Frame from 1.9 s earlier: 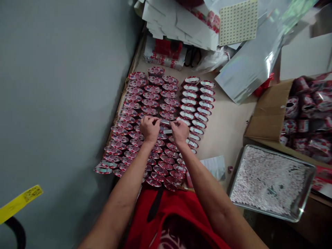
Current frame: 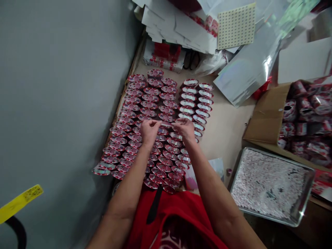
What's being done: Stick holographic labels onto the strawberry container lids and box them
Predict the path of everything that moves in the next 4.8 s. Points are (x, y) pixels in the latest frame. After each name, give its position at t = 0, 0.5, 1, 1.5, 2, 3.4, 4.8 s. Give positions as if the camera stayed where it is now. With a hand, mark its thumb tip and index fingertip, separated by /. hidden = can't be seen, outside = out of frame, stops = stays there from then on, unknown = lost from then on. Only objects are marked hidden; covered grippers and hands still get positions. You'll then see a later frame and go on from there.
holographic label sheet: (215, 169) (215, 169) (215, 169) (215, 169) (208, 174) (222, 182) (218, 167)
small holographic label: (166, 124) (166, 117) stops
left hand: (161, 121)/(159, 123) (161, 115)/(159, 116) (161, 114)/(155, 113) (167, 113)/(160, 113) (213, 160)/(213, 158) (231, 164)/(222, 161) (161, 107)/(160, 107)
right hand: (172, 123)/(178, 120) (173, 118)/(178, 113) (173, 117)/(178, 112) (184, 128)/(184, 125) (227, 166)/(222, 159) (249, 174)/(240, 172) (174, 111)/(174, 112)

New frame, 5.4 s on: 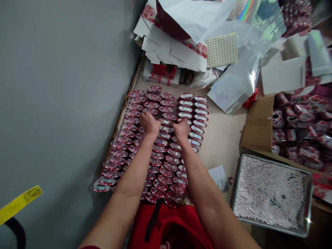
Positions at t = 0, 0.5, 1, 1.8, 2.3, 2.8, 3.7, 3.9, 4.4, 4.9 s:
holographic label sheet: (218, 178) (218, 178) (218, 178) (218, 178) (218, 178) (210, 182) (232, 196) (246, 200) (255, 196) (260, 213)
small holographic label: (169, 129) (171, 127) (169, 122) (170, 116) stops
left hand: (160, 119)/(152, 114) (164, 123)/(166, 128) (165, 118)/(163, 119) (165, 114)/(163, 115) (173, 112)/(166, 111) (202, 198)/(199, 195) (213, 199)/(209, 188) (232, 206)/(221, 188) (241, 196)/(230, 180) (248, 192)/(243, 190)

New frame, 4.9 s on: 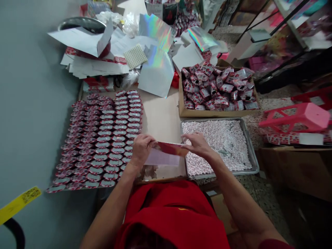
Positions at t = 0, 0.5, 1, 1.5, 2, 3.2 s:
holographic label sheet: (166, 152) (152, 155) (142, 154) (131, 154) (120, 154) (121, 149)
left hand: (157, 141)/(157, 142) (140, 136)/(135, 138) (123, 141)/(127, 143) (111, 140)/(116, 142) unknown
right hand: (179, 144)/(176, 140) (169, 139)/(172, 141) (158, 133)/(155, 132) (114, 146)/(111, 141) (107, 147)/(107, 146) (93, 105)/(100, 109)

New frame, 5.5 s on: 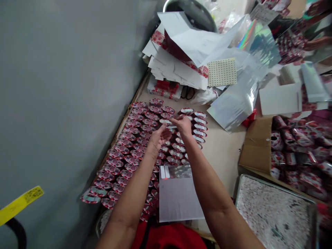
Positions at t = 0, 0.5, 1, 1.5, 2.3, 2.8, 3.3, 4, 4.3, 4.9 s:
holographic label sheet: (180, 193) (180, 193) (180, 193) (180, 193) (180, 193) (186, 194) (187, 191) (179, 193) stops
small holographic label: (172, 127) (167, 125) (168, 115) stops
small holographic label: hidden hidden hidden hidden hidden hidden hidden (177, 167) (178, 152) (172, 122)
left hand: (167, 123)/(168, 129) (162, 122)/(160, 124) (163, 114)/(161, 114) (162, 114)/(161, 115) (165, 114)/(158, 111) (167, 175)/(165, 170) (166, 170)/(164, 172) (171, 157)/(168, 159) (166, 141)/(170, 150) (167, 121)/(165, 122)
right hand: (168, 117)/(174, 122) (171, 123)/(176, 120) (175, 114)/(179, 110) (175, 115)/(178, 111) (178, 115)/(181, 114) (179, 180)/(178, 177) (172, 177)/(169, 168) (184, 175)/(184, 177) (183, 152)/(183, 154) (179, 121)/(178, 124)

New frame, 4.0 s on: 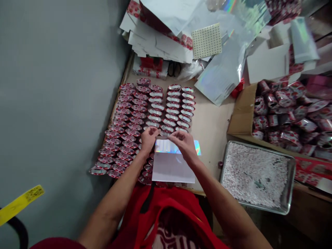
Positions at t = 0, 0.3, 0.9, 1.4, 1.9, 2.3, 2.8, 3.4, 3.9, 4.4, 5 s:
small holographic label: (164, 134) (165, 123) (159, 99) (155, 88) stops
small holographic label: hidden hidden (166, 111) (163, 104) (161, 98) (159, 93) (152, 92) (142, 80) stops
left hand: (160, 128)/(159, 132) (153, 115)/(159, 124) (154, 99)/(153, 100) (150, 85)/(150, 87) (150, 87)/(143, 81) (147, 83)/(151, 92) (148, 91)/(146, 94) (136, 80)/(136, 82) (136, 81)/(137, 83) (137, 82)/(132, 79) (165, 146)/(166, 138)
right hand: (168, 137)/(170, 140) (169, 121)/(170, 124) (165, 96)/(165, 100) (161, 87)/(162, 90) (162, 90)/(166, 90) (158, 79)/(162, 82) (151, 78)/(157, 84) (149, 78)/(151, 74) (149, 78)/(150, 75) (148, 75)/(152, 75) (176, 148)/(176, 144)

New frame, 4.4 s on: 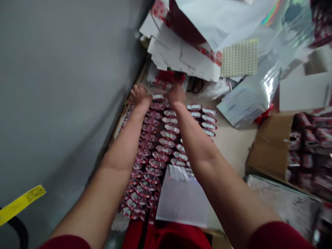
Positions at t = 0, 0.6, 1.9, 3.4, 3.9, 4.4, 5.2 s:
holographic label sheet: (182, 196) (185, 194) (192, 204) (176, 199) stops
left hand: (151, 96)/(146, 93) (178, 179)/(180, 169) (177, 179)/(178, 178) (130, 101)/(131, 102) (131, 101)/(133, 102) (131, 103)/(129, 100) (147, 114)/(146, 118)
right hand: (166, 90)/(170, 90) (192, 185)/(191, 179) (196, 210)/(195, 209) (145, 99)/(146, 101) (145, 99)/(146, 100) (147, 99)/(151, 97) (153, 104)/(160, 106)

